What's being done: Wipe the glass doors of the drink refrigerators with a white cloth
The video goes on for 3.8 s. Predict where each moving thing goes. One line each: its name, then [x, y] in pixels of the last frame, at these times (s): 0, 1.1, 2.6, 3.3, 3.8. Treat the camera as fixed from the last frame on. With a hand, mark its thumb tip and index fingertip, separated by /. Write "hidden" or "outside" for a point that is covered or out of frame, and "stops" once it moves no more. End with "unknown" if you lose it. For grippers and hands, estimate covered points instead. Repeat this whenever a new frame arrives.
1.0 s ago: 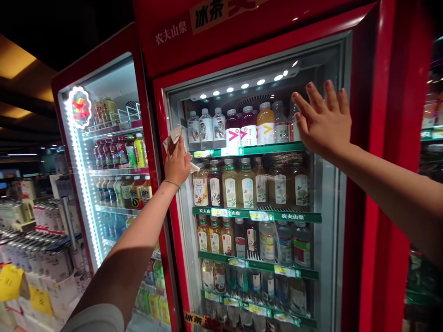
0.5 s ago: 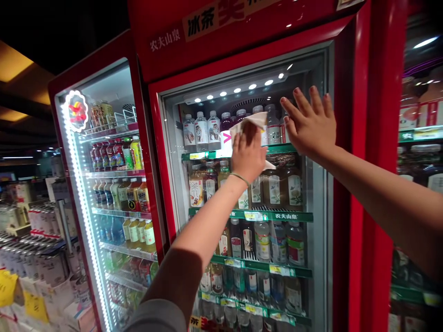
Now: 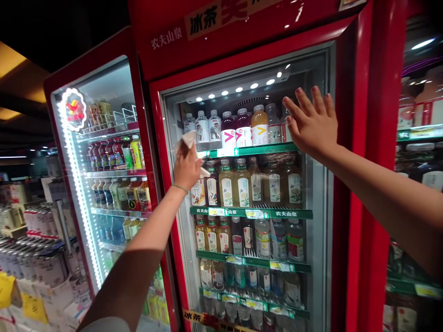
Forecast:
white cloth: [188, 147] [213, 131] [166, 113] [286, 66] [239, 78]
left hand: [202, 160]/[194, 142] [225, 147]/[220, 130] [181, 124]/[172, 109] [299, 88]/[299, 62] [252, 98]/[251, 75]
right hand: [289, 119]/[285, 99] [289, 119]/[285, 100] [288, 120]/[290, 94] [336, 104]/[345, 67] [348, 101]/[353, 67]

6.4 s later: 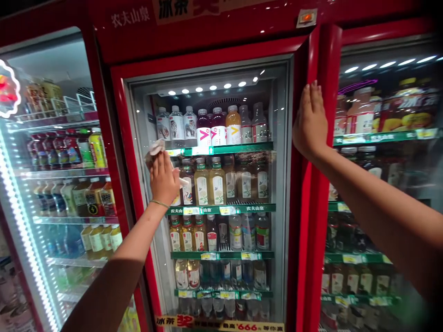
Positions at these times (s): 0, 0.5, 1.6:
white cloth: [157, 152] [278, 154] [141, 180]
left hand: [177, 167]/[166, 151] [286, 172]/[286, 154] [163, 189]/[151, 175]

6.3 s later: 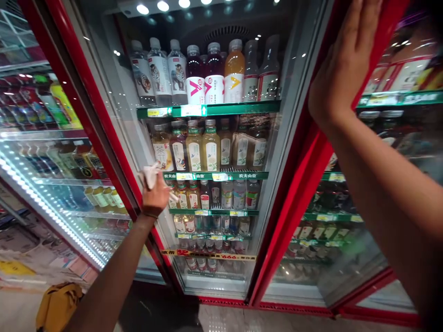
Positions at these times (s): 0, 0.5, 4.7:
white cloth: [152, 177] [199, 154] [190, 88]
left hand: [169, 187]/[160, 171] [214, 172]/[210, 153] [211, 113]/[202, 83]
right hand: [352, 34]/outside [346, 51]/outside [336, 51]/[348, 2]

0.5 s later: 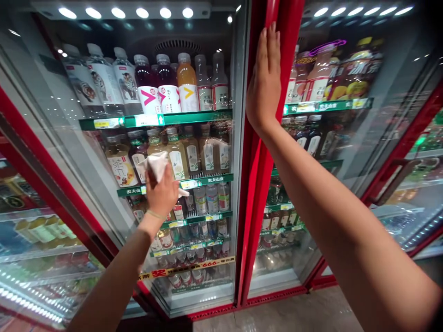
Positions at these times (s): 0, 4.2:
white cloth: [159, 165] [134, 100]
left hand: [178, 181]/[170, 163] [164, 124]/[148, 94]

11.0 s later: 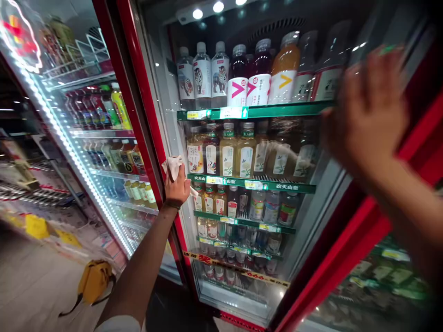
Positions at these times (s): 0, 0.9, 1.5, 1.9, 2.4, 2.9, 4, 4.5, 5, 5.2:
white cloth: [174, 170] [280, 179] [287, 148] [342, 87] [340, 126] [298, 198] [223, 186] [202, 177] [182, 176] [199, 177]
left hand: [187, 177]/[181, 164] [281, 199]/[287, 182] [292, 173]/[304, 144] [350, 121]/[369, 81] [349, 155]/[366, 125] [308, 218]/[310, 199] [234, 199]/[231, 183] [208, 191]/[207, 176] [193, 190]/[187, 175] [210, 191]/[203, 175]

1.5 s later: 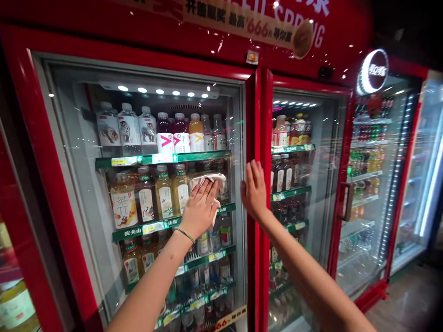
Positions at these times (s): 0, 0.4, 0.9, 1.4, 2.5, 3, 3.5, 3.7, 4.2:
white cloth: [210, 184] [226, 148] [232, 167] [227, 218] [165, 231] [137, 229] [105, 239] [134, 231] [232, 203]
left hand: [217, 201]/[217, 181] [234, 165]/[234, 147] [241, 182]/[241, 166] [237, 231]/[234, 216] [179, 242]/[173, 225] [148, 245]/[143, 226] [124, 253]/[113, 235] [150, 244]/[138, 227] [240, 218]/[239, 201]
right hand: [242, 183]/[247, 166] [252, 159]/[258, 141] [253, 162]/[264, 144] [255, 215]/[256, 202] [245, 215]/[251, 200] [176, 244]/[169, 229] [167, 247]/[157, 233] [189, 239]/[183, 225] [254, 225]/[254, 212]

